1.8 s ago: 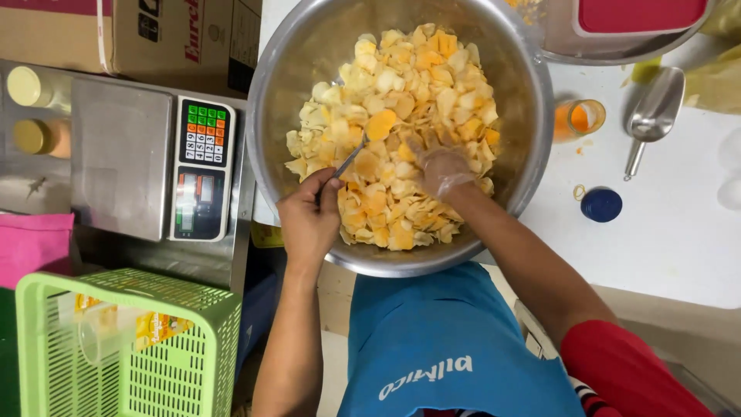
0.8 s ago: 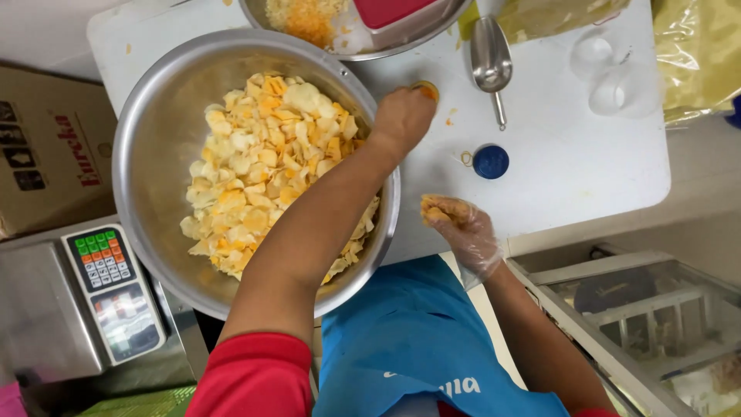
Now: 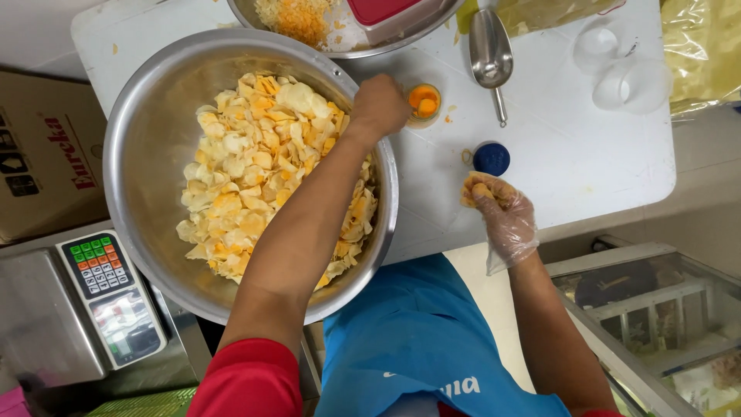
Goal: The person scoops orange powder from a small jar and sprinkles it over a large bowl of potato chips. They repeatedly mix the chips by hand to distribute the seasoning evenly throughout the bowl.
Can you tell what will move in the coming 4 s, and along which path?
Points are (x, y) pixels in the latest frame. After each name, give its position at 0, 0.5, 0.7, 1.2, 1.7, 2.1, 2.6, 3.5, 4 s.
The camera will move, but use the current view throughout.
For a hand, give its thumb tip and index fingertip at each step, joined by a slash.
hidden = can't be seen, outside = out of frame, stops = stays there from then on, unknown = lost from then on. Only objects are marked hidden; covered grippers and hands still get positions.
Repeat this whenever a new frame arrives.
metal spoon: (412, 109) (400, 106) (396, 107) (296, 184) (98, 290) (29, 349) (70, 332) (96, 348) (110, 353)
left hand: (391, 110)/(393, 117) (375, 110)/(383, 110) (367, 115)/(374, 112) (263, 219)/(276, 205) (114, 340)/(113, 318) (44, 395)/(43, 381) (77, 375)/(77, 360) (101, 390)/(103, 377) (114, 396)/(116, 382)
right hand: (477, 190)/(472, 178) (469, 177)/(467, 164) (471, 170)/(470, 159) (356, 138)/(337, 156) (198, 208)/(193, 204) (188, 153)/(192, 136) (201, 158)/(201, 157) (226, 146)/(228, 143) (259, 114)/(274, 90)

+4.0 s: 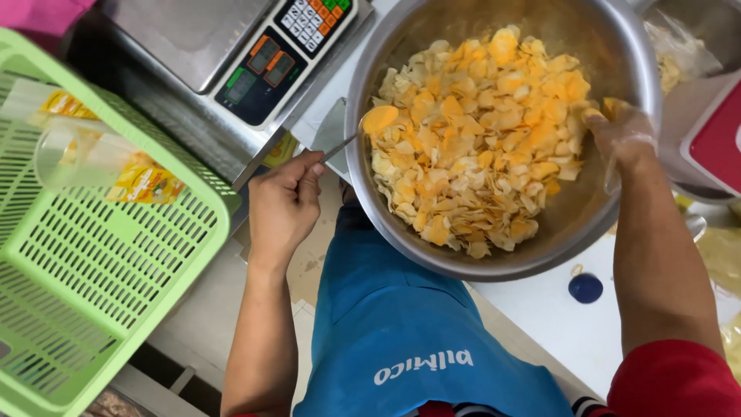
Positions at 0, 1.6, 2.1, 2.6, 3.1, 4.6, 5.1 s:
metal spoon: (359, 133) (378, 150) (387, 153) (422, 157) (432, 151) hidden (629, 217)
pile of potato chips: (477, 139) (470, 128) (456, 128) (466, 143) (467, 138) (477, 125) (477, 125)
left hand: (316, 166)/(323, 156) (361, 180)/(358, 164) (378, 188)/(369, 165) (381, 191)/(390, 187) (381, 181)/(390, 171) (629, 201)/(620, 206) (632, 200)/(627, 196)
right hand: (586, 110)/(603, 108) (424, 54)/(408, 5) (461, 114)/(452, 101) (513, 100)/(515, 77) (465, 189)/(471, 156) (617, 336)/(630, 328) (631, 335)/(636, 324)

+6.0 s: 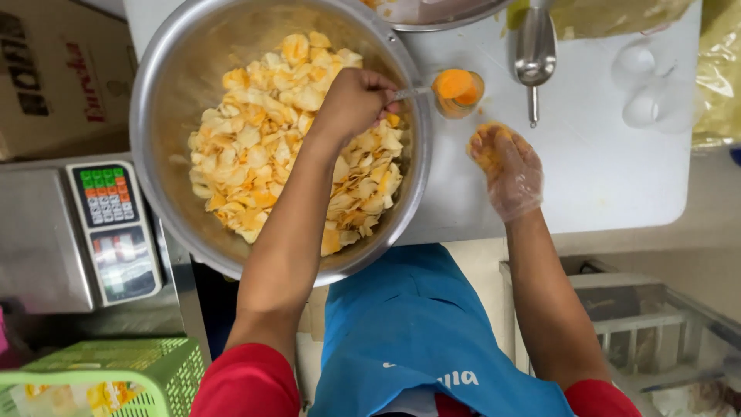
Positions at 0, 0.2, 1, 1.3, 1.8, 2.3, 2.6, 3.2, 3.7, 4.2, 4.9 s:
metal spoon: (428, 90) (376, 121) (23, 293) (79, 289) (115, 270) (108, 285) (106, 286) (100, 268) (117, 250) (144, 249) (157, 249)
left hand: (387, 97)/(401, 102) (337, 142)/(354, 137) (24, 341)/(33, 325) (76, 331)/(81, 314) (106, 309)/(117, 296) (107, 325)/(112, 310) (108, 324)/(110, 310) (91, 302)/(96, 290) (98, 288)/(107, 277) (126, 290)/(133, 279) (143, 293)/(153, 283)
right hand: (501, 131)/(485, 134) (435, 103)/(407, 114) (185, 144)/(182, 143) (262, 58)/(247, 43) (335, 99)/(349, 83) (237, 183)/(233, 184) (243, 211)/(235, 208) (358, 156)/(355, 141) (304, 198)/(300, 187) (333, 201)/(342, 200) (278, 140)/(264, 134)

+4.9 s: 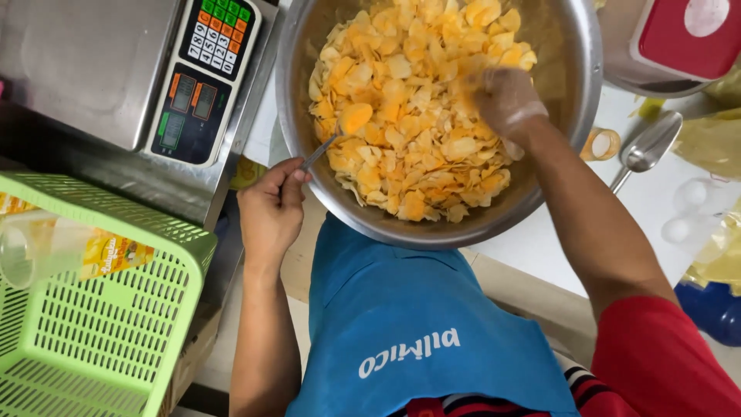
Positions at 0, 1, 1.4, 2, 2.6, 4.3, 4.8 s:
metal spoon: (337, 134) (316, 140) (316, 143) (318, 137) (319, 149) (331, 129) (306, 129)
pile of potato chips: (419, 107) (418, 106) (403, 99) (412, 95) (414, 90) (418, 91) (421, 98)
left hand: (298, 171)/(307, 166) (277, 178)/(285, 171) (275, 183)/(283, 172) (279, 179)/(284, 167) (290, 187)/(300, 175) (313, 180)/(304, 162) (283, 173)/(286, 163)
right hand: (485, 97)/(463, 80) (497, 128)/(511, 129) (464, 79)/(446, 87) (436, 146)/(431, 105) (431, 123)/(448, 97) (448, 15)/outside (428, 32)/(432, 15)

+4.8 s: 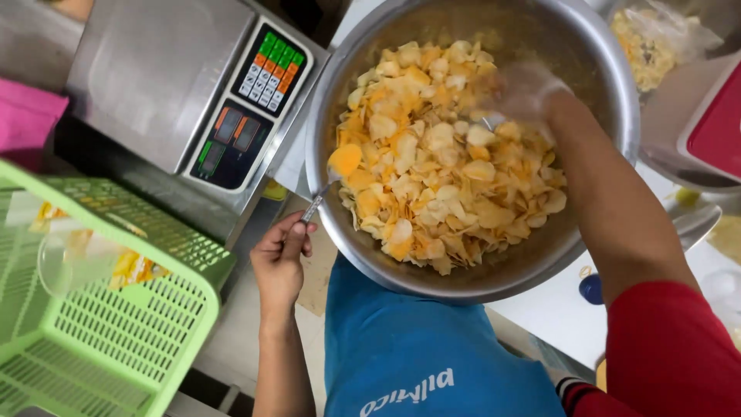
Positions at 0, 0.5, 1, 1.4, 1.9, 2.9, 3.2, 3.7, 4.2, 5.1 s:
metal spoon: (329, 183) (313, 180) (333, 179) (347, 187) (328, 165) (443, 156) (609, 189) (654, 235) (623, 236) (685, 243)
pile of potato chips: (446, 160) (444, 167) (460, 161) (449, 158) (454, 147) (463, 139) stops
left hand: (301, 224)/(305, 213) (286, 222)/(291, 211) (303, 220)/(308, 208) (315, 231)/(320, 220) (294, 204)/(299, 191) (398, 183)/(404, 171) (563, 199)/(571, 185) (635, 244)/(629, 250) (613, 229)/(603, 234) (651, 227)/(650, 227)
right hand: (462, 108)/(468, 86) (380, 127)/(398, 102) (531, 133)/(540, 120) (466, 163)/(477, 127) (510, 120)/(506, 84) (688, 219)/(689, 223) (617, 244)/(644, 225) (598, 255)/(634, 240) (597, 256)/(624, 246) (695, 271)/(675, 257)

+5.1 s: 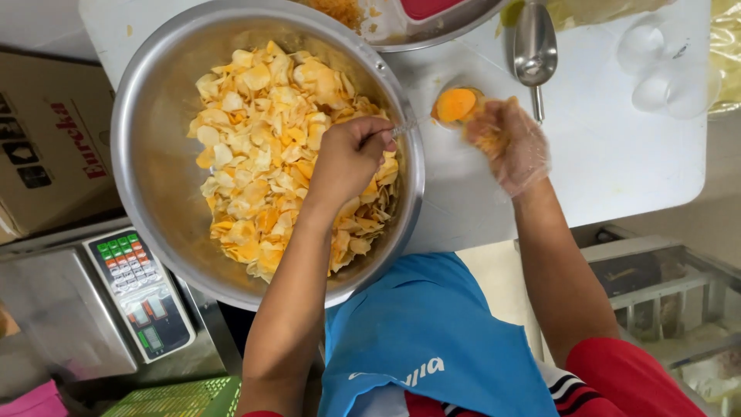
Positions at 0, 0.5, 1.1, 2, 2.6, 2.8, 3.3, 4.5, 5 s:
metal spoon: (428, 118) (267, 199) (40, 270) (64, 303) (101, 312) (88, 328) (107, 338) (128, 314) (140, 297)
pile of potato chips: (284, 156) (284, 156) (284, 156) (284, 156) (284, 156) (284, 156) (284, 156) (281, 172) (250, 188)
left hand: (383, 138)/(394, 131) (243, 237)/(258, 215) (62, 333)/(40, 309) (79, 351)/(71, 337) (105, 355)/(102, 344) (95, 365)/(94, 354) (119, 377)/(117, 366) (128, 352)/(134, 342) (135, 341)/(146, 332)
right hand: (512, 100)/(489, 104) (328, 111)/(309, 133) (185, 185)/(182, 178) (201, 170)/(187, 176) (278, 200)/(269, 192) (223, 248)/(213, 248) (194, 193)/(184, 192) (261, 127)/(277, 124) (125, 130)/(139, 112)

